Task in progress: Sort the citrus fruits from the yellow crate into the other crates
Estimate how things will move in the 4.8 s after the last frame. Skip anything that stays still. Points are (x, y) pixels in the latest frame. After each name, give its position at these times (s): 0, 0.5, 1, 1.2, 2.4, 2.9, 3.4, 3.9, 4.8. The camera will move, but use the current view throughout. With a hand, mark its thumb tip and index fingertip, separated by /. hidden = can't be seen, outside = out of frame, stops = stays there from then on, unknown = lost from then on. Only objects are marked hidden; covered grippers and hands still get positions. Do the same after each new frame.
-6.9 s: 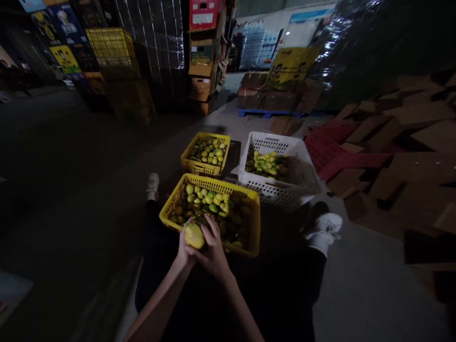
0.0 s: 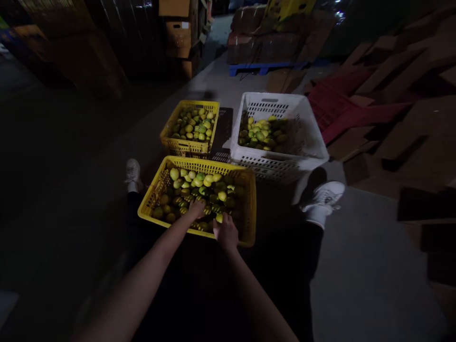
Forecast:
large yellow-green lemon: hidden hidden (194, 189) (189, 193) (176, 232) (175, 236) (175, 246) (174, 232) (169, 239)
small round yellow lemon: (219, 219) (220, 218) (221, 215) (221, 216) (210, 228) (207, 241) (205, 245) (203, 237) (202, 244)
left hand: (204, 213)/(202, 209) (217, 211)/(216, 208) (200, 193)/(198, 189) (192, 194)/(192, 190) (169, 237)/(182, 225) (171, 243)/(176, 222) (182, 268)/(171, 228) (162, 235)/(168, 224) (158, 223)/(174, 226)
right hand: (217, 219)/(222, 214) (218, 221)/(221, 216) (218, 218)/(222, 213) (218, 218)/(221, 213) (219, 236)/(219, 220) (206, 249)/(211, 225) (195, 256)/(212, 233) (216, 242)/(212, 229) (212, 236)/(203, 230)

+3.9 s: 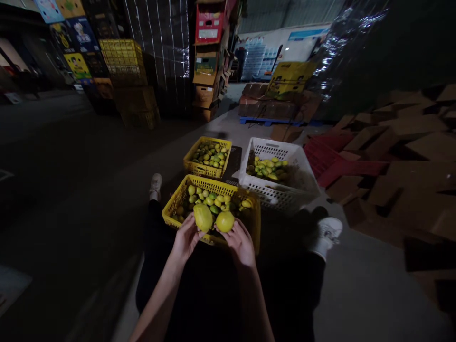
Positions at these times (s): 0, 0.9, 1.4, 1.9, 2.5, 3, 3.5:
large yellow-green lemon: (203, 218) (198, 224) (196, 226) (193, 236) (225, 222) (226, 227) hidden
small round yellow lemon: (225, 221) (223, 227) (224, 225) (212, 221) (198, 216) (198, 221) (199, 228)
right hand: (235, 222)/(231, 218) (232, 220)/(224, 219) (234, 219)/(227, 215) (185, 246)/(191, 221) (219, 228)/(231, 215) (231, 223)/(227, 218) unknown

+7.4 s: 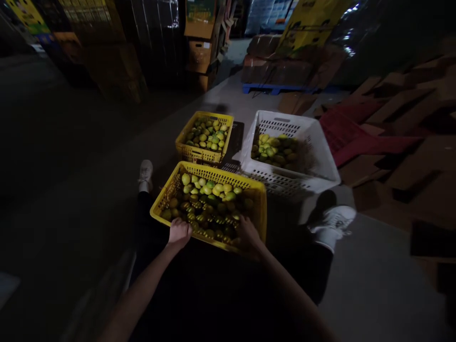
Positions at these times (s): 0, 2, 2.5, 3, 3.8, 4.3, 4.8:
green citrus fruit: hidden (221, 232) (221, 228) (227, 228) (239, 269) (228, 266) (228, 270)
large round yellow lemon: hidden hidden hidden (184, 223) (186, 251) (190, 252) (188, 255)

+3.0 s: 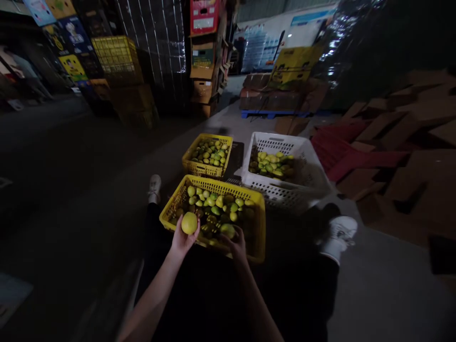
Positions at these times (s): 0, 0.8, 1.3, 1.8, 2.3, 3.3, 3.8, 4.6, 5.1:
green citrus fruit: (227, 231) (235, 254) (226, 253) (226, 256) (230, 239) (228, 231) (218, 232) (207, 231) (200, 227)
large round yellow lemon: (189, 223) (191, 243) (194, 242) (192, 245) (203, 223) (198, 221) (202, 242) (207, 252) (228, 238)
left hand: (184, 213)/(193, 211) (185, 228)/(195, 230) (188, 229)/(198, 232) (191, 228)/(198, 230) (197, 210)/(204, 209) (190, 215)/(202, 211) (198, 228)/(206, 216) (204, 234)/(205, 233) (207, 237)/(198, 215)
right hand: (222, 231)/(229, 224) (236, 253)/(235, 244) (232, 245)/(226, 239) (242, 242)/(225, 243) (239, 226)/(232, 224) (240, 226)/(228, 223) (217, 239)/(209, 225) (195, 267)/(208, 237) (220, 243)/(233, 228)

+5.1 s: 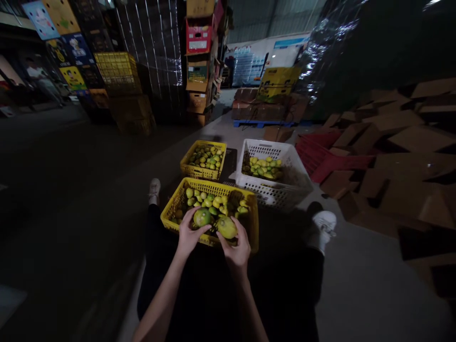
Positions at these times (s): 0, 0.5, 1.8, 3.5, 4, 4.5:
green citrus fruit: (202, 218) (201, 217) (202, 230) hidden hidden hidden
large round yellow lemon: (227, 227) (232, 227) (227, 237) hidden hidden (257, 192)
left hand: (209, 226)/(200, 208) (193, 211)/(201, 211) (196, 211)/(205, 219) unknown
right hand: (220, 231)/(231, 218) (233, 228)/(230, 222) (236, 225)/(224, 227) unknown

